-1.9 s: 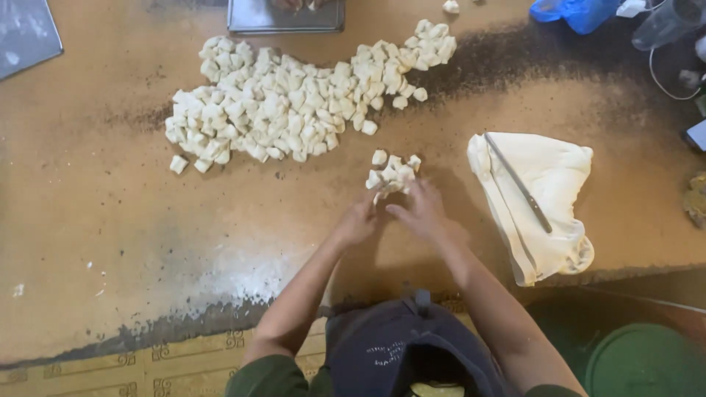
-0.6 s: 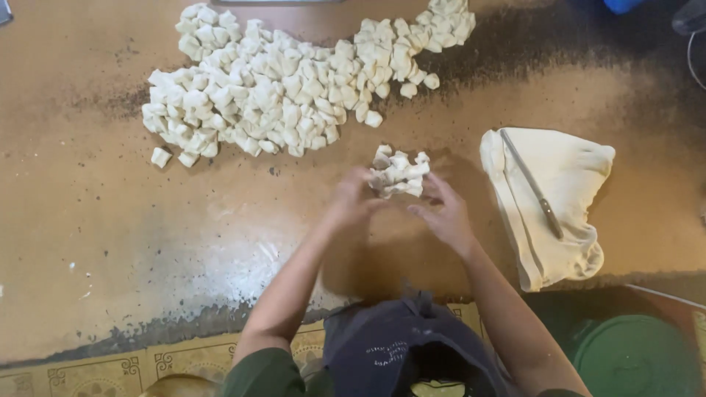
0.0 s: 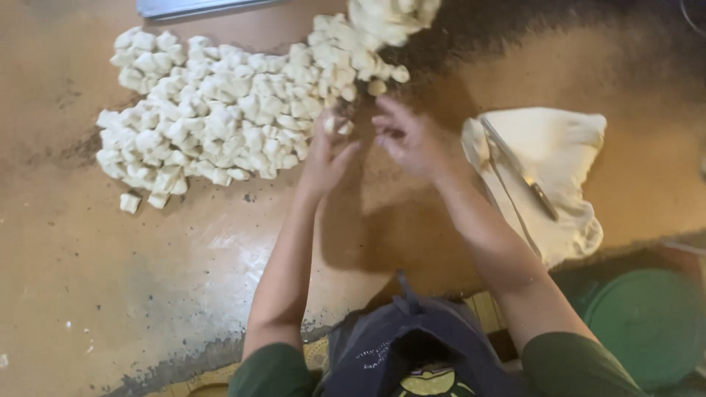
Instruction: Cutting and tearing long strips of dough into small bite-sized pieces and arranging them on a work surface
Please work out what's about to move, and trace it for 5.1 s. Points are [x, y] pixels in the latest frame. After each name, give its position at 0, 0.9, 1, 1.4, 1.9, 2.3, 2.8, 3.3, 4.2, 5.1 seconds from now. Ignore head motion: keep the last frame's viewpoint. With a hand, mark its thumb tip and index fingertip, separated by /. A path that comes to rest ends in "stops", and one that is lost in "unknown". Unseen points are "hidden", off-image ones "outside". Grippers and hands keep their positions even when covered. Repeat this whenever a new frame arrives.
long dough strip: [499, 196] [485, 190] [475, 196] [436, 263] [348, 262] [346, 245] [343, 237] [321, 284] [332, 291] [309, 282]
left hand: [356, 142]/[338, 115] [457, 175]/[448, 169] [443, 231]/[442, 219] [354, 330]/[350, 307] [259, 334]/[251, 328] [323, 323]/[321, 311] [415, 268]/[406, 255] [372, 297]/[341, 260] [393, 283]/[391, 285] [366, 289]/[360, 282]
right hand: [381, 140]/[381, 97] [513, 256]/[517, 236] [510, 255]/[521, 228] [500, 252]/[511, 237] [394, 261]/[393, 237] [355, 198]/[353, 164] [425, 218]/[427, 203] [380, 263]/[388, 259] [379, 297]/[384, 278] [363, 252]/[359, 213]

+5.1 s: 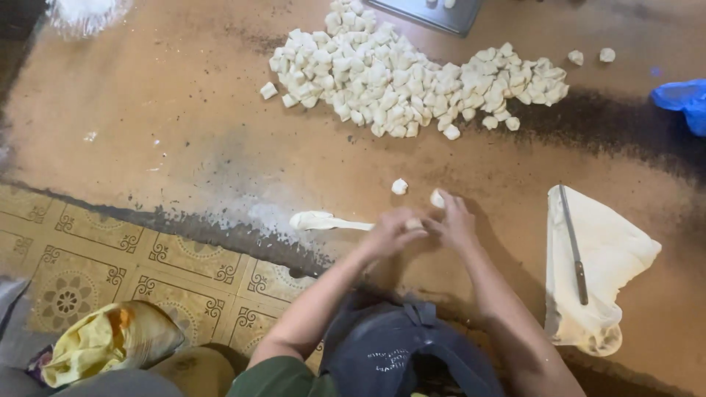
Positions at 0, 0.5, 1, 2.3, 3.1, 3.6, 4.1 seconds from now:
long dough strip: [359, 225] [368, 229] [363, 228] [332, 216] [389, 231] [384, 227] [385, 226]
left hand: [425, 233]/[424, 225] [437, 252]/[433, 254] [420, 227]/[421, 226] [389, 215]/[387, 213] [444, 223]/[449, 222] [409, 225]/[425, 180] [382, 233]/[398, 202]
right hand: [423, 221]/[439, 191] [429, 212]/[446, 210] [417, 219]/[426, 213] [382, 198]/[391, 198] [432, 227]/[444, 213] [415, 223]/[414, 214] [380, 228]/[387, 205]

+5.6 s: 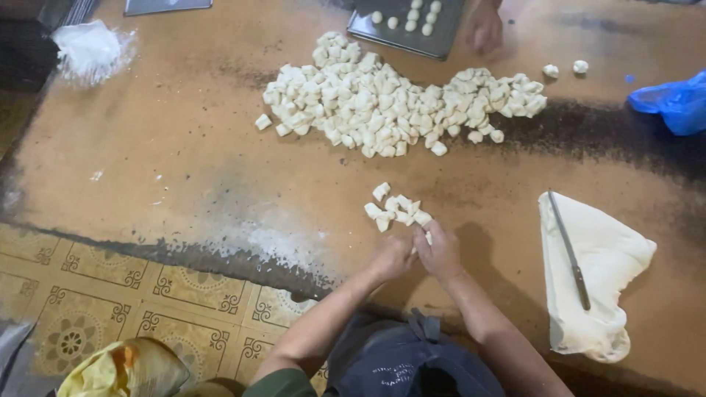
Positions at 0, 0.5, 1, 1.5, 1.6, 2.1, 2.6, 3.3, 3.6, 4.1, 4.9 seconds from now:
long dough strip: [417, 245] [414, 239] [411, 240] [417, 247] [406, 230] [450, 262] [458, 271] hidden hidden hidden hidden
bunch of small dough pieces: [396, 208] [396, 208] [396, 208] [396, 208] [396, 208] [396, 208] [396, 208] [396, 208] [409, 207] [431, 105] hidden
left hand: [418, 250]/[412, 253] [412, 244]/[421, 224] [403, 257]/[424, 210] [435, 262]/[428, 255] [400, 243]/[415, 207] [466, 270]/[472, 263] [450, 282]/[448, 278] [421, 252]/[421, 254] [371, 221]/[362, 187] [419, 109]/[415, 75] [493, 267]/[483, 254]
right hand: [415, 227]/[422, 229] [411, 239]/[410, 233] [405, 252]/[409, 232] [423, 248]/[435, 215] [410, 239]/[419, 214] [441, 241]/[452, 218] [458, 240]/[466, 245] [422, 219]/[431, 222] [427, 224]/[452, 197] [431, 120]/[463, 75] [588, 267]/[585, 267]

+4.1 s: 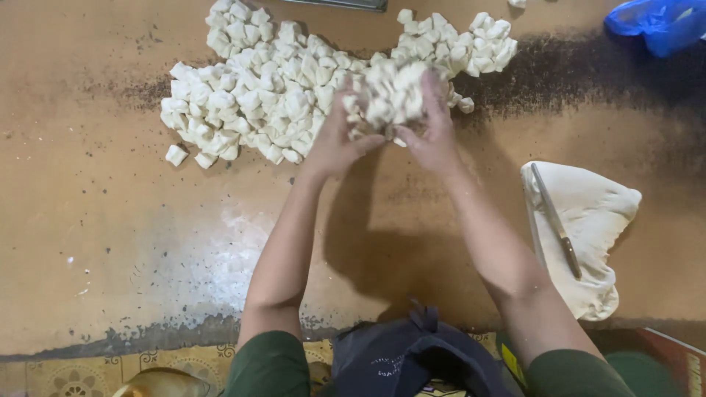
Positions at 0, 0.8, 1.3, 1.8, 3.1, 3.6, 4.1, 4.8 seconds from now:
long knife with wooden handle: [556, 221] [572, 222] [599, 288] [560, 227] [613, 390] [585, 197] [631, 381] [622, 320]
left hand: [382, 138]/[366, 89] [490, 269]/[477, 256] [529, 183]/[518, 175] [517, 192]/[512, 182] [536, 315]/[528, 313] [508, 307]/[501, 309] [542, 326]/[533, 321] [550, 314]/[545, 304]
right hand: [396, 131]/[426, 68] [584, 246]/[580, 243] [605, 318]/[601, 285] [577, 263]/[567, 230] outside/[617, 390] [597, 230]/[591, 193] outside/[628, 378] [635, 355]/[620, 316]

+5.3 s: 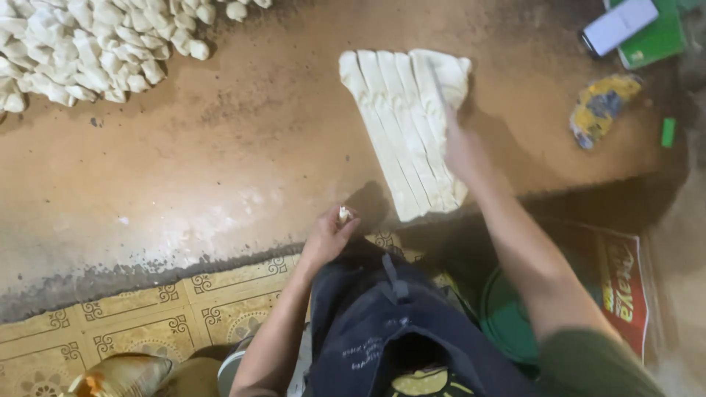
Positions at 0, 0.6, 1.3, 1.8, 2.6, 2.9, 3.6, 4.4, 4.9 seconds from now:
long knife with wooden handle: [446, 108] [493, 194] [461, 96] [469, 149] [468, 94] [465, 126] [503, 96] [513, 114] [513, 114]
short chunk of dough: hidden hidden hidden hidden [466, 50] [466, 50] [459, 66] [245, 176] [207, 171]
left hand: [358, 224]/[353, 218] [364, 213]/[364, 209] [421, 72]/[426, 51] [433, 69]/[429, 52] [446, 67]/[452, 52] [447, 62]/[445, 57] [352, 201]/[340, 199] [236, 153]/[238, 151] [222, 172]/[194, 143]
right hand: [446, 141]/[445, 103] [500, 220]/[496, 190] [468, 125]/[464, 88] [466, 179]/[468, 134] [472, 115]/[465, 75] [464, 135]/[462, 98] [456, 63]/[467, 78] [231, 179]/[251, 192] [255, 190]/[236, 161]

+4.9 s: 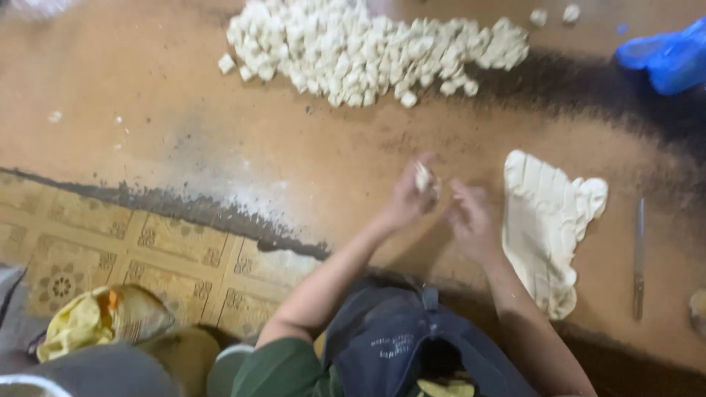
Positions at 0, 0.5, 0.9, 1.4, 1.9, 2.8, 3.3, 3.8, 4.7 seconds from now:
short chunk of dough: [424, 179] [433, 216] [433, 193] [431, 193] [442, 237] [430, 193] [432, 184] [450, 171] hidden
left hand: [437, 185]/[435, 157] [428, 228]/[425, 219] [423, 207]/[433, 196] [440, 202]/[444, 169] [440, 245]/[444, 233] [427, 199]/[446, 165] [420, 205]/[430, 167] [427, 206]/[441, 199] [479, 239]/[481, 221]
right hand: [449, 208]/[453, 182] [433, 222]/[435, 205] [419, 198]/[434, 180] [422, 205]/[434, 185] [445, 198]/[460, 194] [427, 196]/[428, 186] [438, 189]/[445, 178] [429, 182]/[444, 172] [498, 169]/[508, 161]

